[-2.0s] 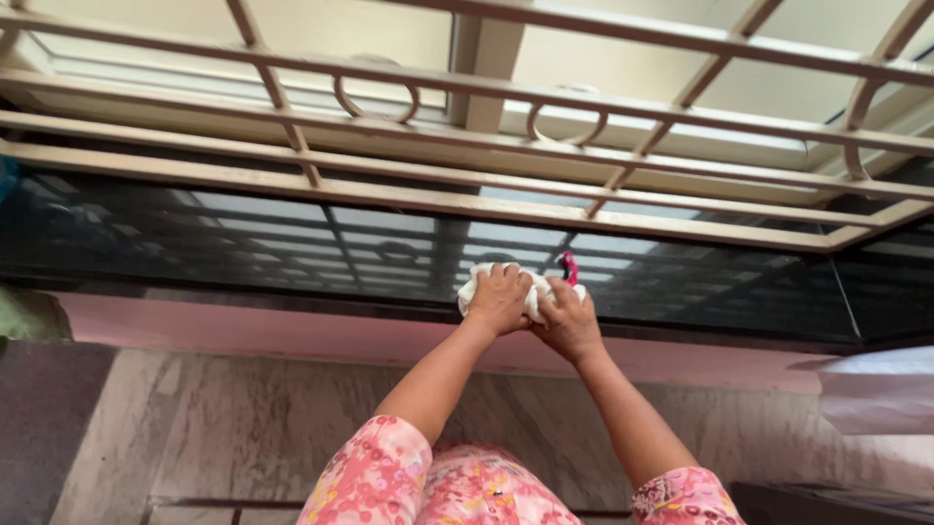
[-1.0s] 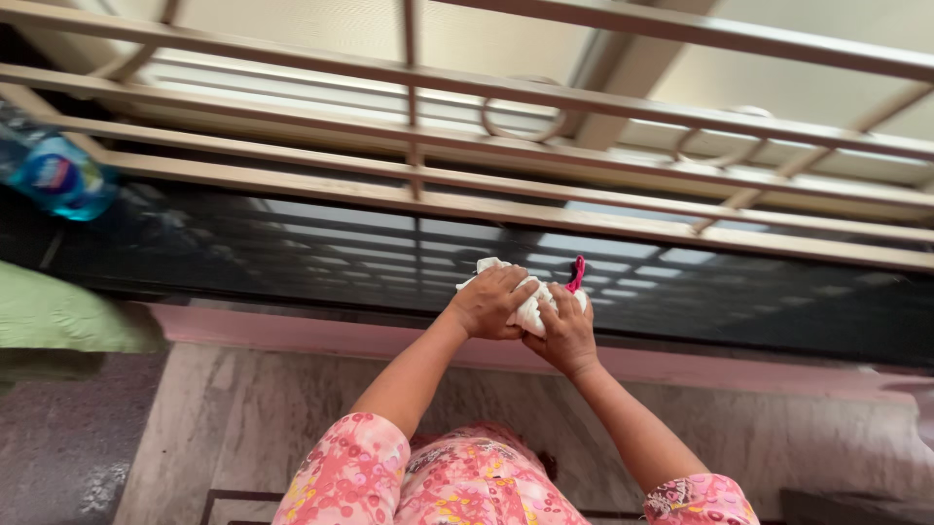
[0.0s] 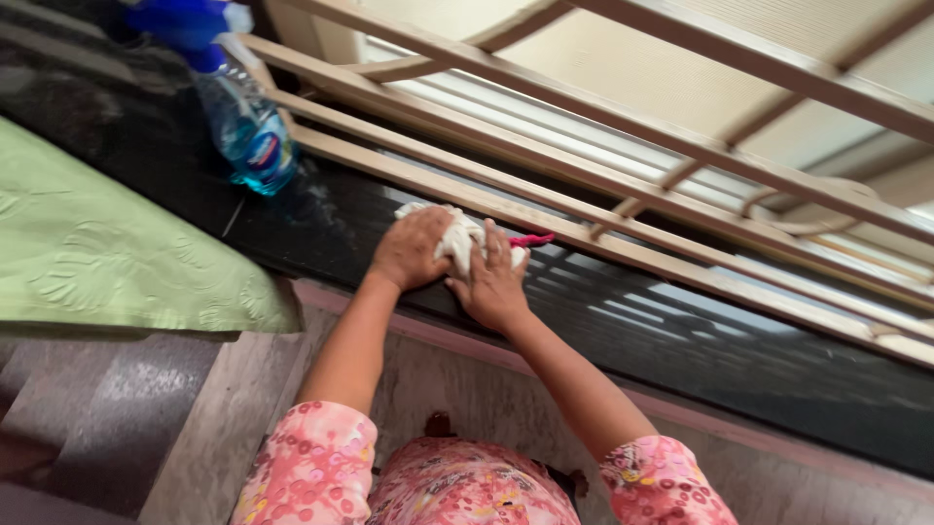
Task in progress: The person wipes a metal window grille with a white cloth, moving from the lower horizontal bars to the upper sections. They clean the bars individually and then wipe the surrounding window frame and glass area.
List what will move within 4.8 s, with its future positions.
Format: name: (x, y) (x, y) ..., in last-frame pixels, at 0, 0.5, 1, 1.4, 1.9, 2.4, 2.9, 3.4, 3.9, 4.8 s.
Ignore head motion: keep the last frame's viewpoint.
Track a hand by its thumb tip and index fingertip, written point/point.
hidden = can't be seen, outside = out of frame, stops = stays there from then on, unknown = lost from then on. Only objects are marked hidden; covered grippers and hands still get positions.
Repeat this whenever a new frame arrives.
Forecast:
white cloth with pink loop: (461, 241) (348, 218) (353, 221) (373, 229) (423, 254) (464, 270) (572, 311) (646, 313) (638, 311) (653, 314)
left hand: (451, 258)/(448, 215) (347, 232)/(323, 193) (352, 237)/(315, 206) (369, 238)/(323, 223) (423, 264)/(368, 252) (463, 281)/(411, 267) (566, 318)/(544, 275) (642, 280)/(632, 252) (645, 321)/(635, 286) (658, 295)/(640, 289)
right hand: (450, 283)/(472, 240) (358, 263)/(360, 221) (366, 259)/(365, 217) (388, 261)/(384, 224) (441, 280)/(432, 245) (480, 298)/(471, 260) (596, 329)/(590, 318) (702, 295)/(690, 291) (653, 322)/(655, 300) (667, 297)/(669, 299)

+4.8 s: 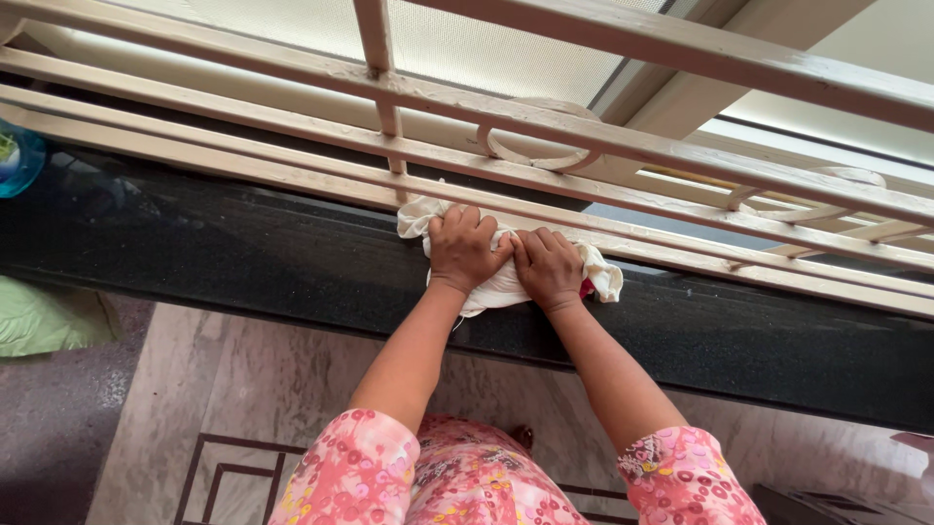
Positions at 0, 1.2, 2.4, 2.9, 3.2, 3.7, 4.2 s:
white cloth with pink loop: (505, 260) (537, 291) (551, 288) (598, 318) (661, 325) (730, 331) (738, 328)
left hand: (508, 237)/(489, 234) (547, 290)/(534, 275) (560, 280)/(543, 244) (608, 315)/(590, 277) (671, 321)/(649, 281) (742, 322)/(734, 292) (753, 310)/(735, 303)
right hand: (515, 238)/(519, 240) (558, 286)/(561, 277) (564, 288)/(571, 263) (615, 326)/(619, 299) (680, 331)/(681, 305) (743, 323)/(751, 298) (745, 310)/(751, 297)

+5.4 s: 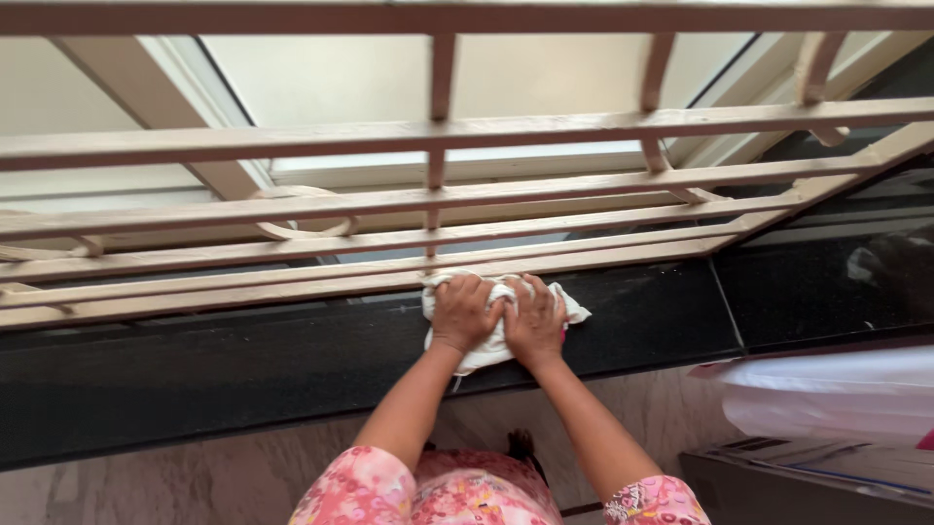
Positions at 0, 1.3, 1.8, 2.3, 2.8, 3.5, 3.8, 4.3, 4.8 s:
white cloth with pink loop: (499, 316) (653, 300) (598, 305) (499, 316) (403, 325) (290, 312) (279, 293) (274, 300) (273, 291)
left hand: (500, 302)/(492, 288) (664, 295)/(647, 264) (604, 307)/(590, 276) (496, 316)/(484, 282) (395, 324)/(381, 292) (283, 302)/(260, 278) (269, 279)/(248, 255) (264, 281)/(248, 262) (265, 287)/(245, 255)
right hand: (506, 305)/(514, 280) (651, 297)/(660, 262) (593, 306)/(612, 271) (495, 313)/(516, 279) (400, 324)/(423, 285) (291, 310)/(312, 275) (277, 290)/(306, 257) stops

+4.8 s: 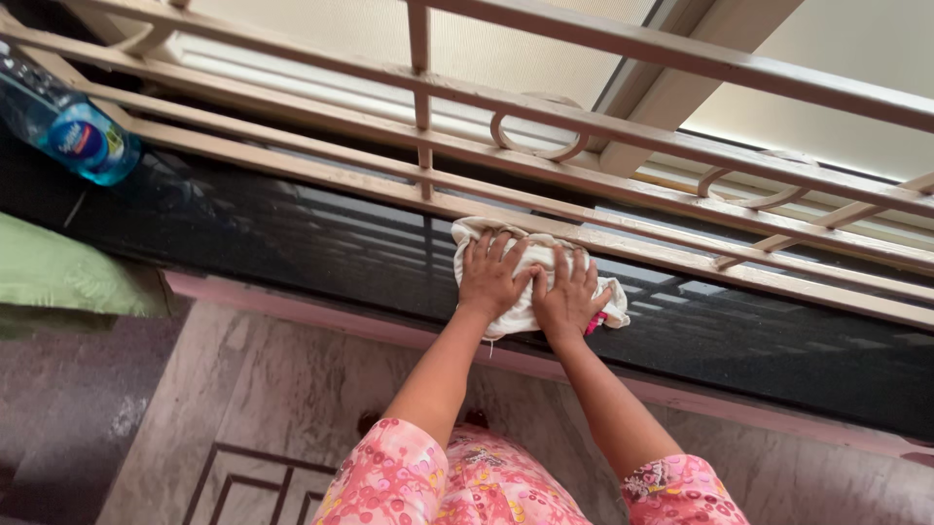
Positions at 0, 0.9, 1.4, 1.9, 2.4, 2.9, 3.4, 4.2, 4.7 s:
white cloth with pink loop: (533, 276) (424, 261) (336, 247) (246, 222) (241, 222) (249, 241) (298, 264) (415, 298) (487, 314)
left hand: (535, 271)/(524, 237) (424, 255)/(420, 223) (334, 236)/(330, 208) (244, 213)/(233, 185) (234, 208)/(224, 186) (248, 238)/(234, 202) (311, 291)/(284, 237) (409, 345)/(406, 279) (479, 361)/(483, 293)
right hand: (538, 271)/(559, 249) (433, 262)/(438, 235) (340, 247)/(347, 217) (242, 231)/(248, 194) (236, 230)/(240, 192) (247, 259)/(245, 220) (320, 321)/(290, 259) (428, 349)/(407, 304) (487, 366)/(490, 318)

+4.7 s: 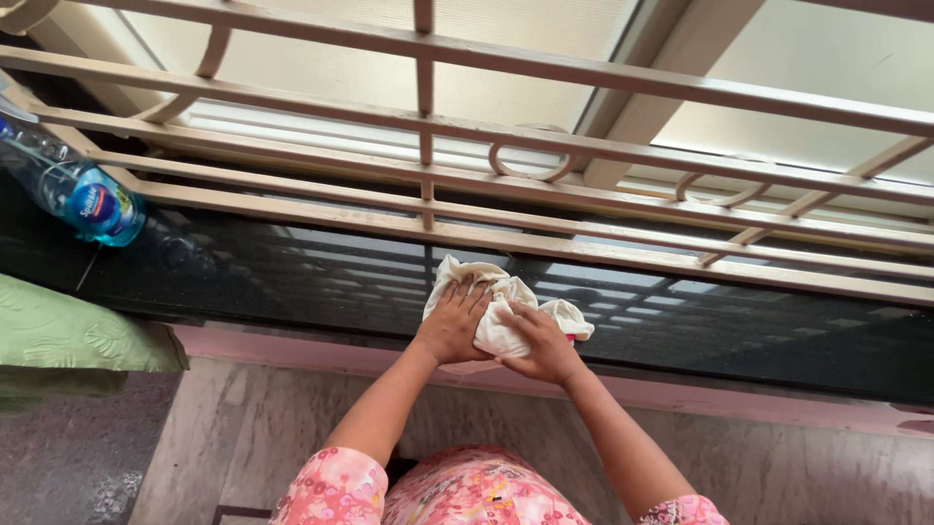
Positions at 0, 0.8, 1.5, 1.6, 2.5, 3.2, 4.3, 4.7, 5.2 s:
white cloth with pink loop: (496, 309) (514, 308) (538, 305) (537, 305) (616, 191) (669, 97) (663, 108) (670, 101) (670, 93)
left hand: (493, 357)/(490, 290) (515, 307)/(516, 268) (524, 321)/(505, 296) (524, 314)/(494, 278) (616, 181)/(612, 159) (662, 115)/(670, 20) (654, 141)/(654, 55) (655, 138)/(666, 75) (665, 86)/(697, 29)
right hand: (502, 359)/(501, 311) (533, 307)/(543, 272) (549, 323)/(572, 304) (547, 311)/(579, 291) (666, 193)/(686, 179) (720, 46)/(727, 16) (666, 148)/(688, 85) (658, 127)/(692, 76) (666, 90)/(712, 52)

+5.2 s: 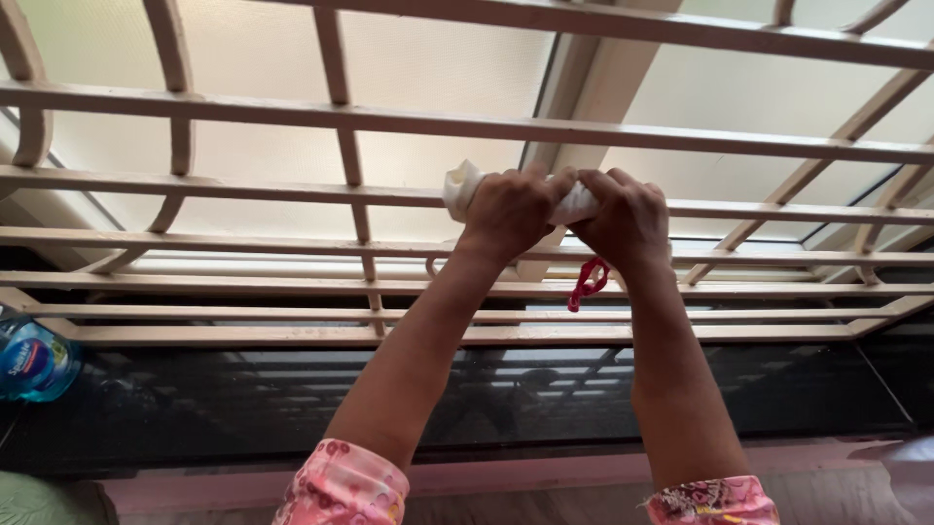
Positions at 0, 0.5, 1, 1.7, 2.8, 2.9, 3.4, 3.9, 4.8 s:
white cloth with pink loop: (562, 209) (502, 205) (476, 200) (542, 205) (692, 223) (686, 226) (687, 215) (695, 220) (537, 212)
left hand: (557, 204)/(568, 168) (505, 196)/(504, 166) (486, 205)/(467, 162) (527, 215)/(526, 188) (690, 235)/(680, 216) (693, 238)/(683, 223) (687, 194)/(682, 190) (695, 193)/(705, 178) (538, 191)/(544, 171)
right hand: (559, 206)/(583, 180) (502, 201)/(518, 180) (477, 193)/(492, 175) (544, 206)/(558, 193) (693, 220)/(710, 205) (681, 234)/(710, 208) (681, 197)/(708, 190) (691, 193)/(715, 186) (549, 195)/(563, 180)

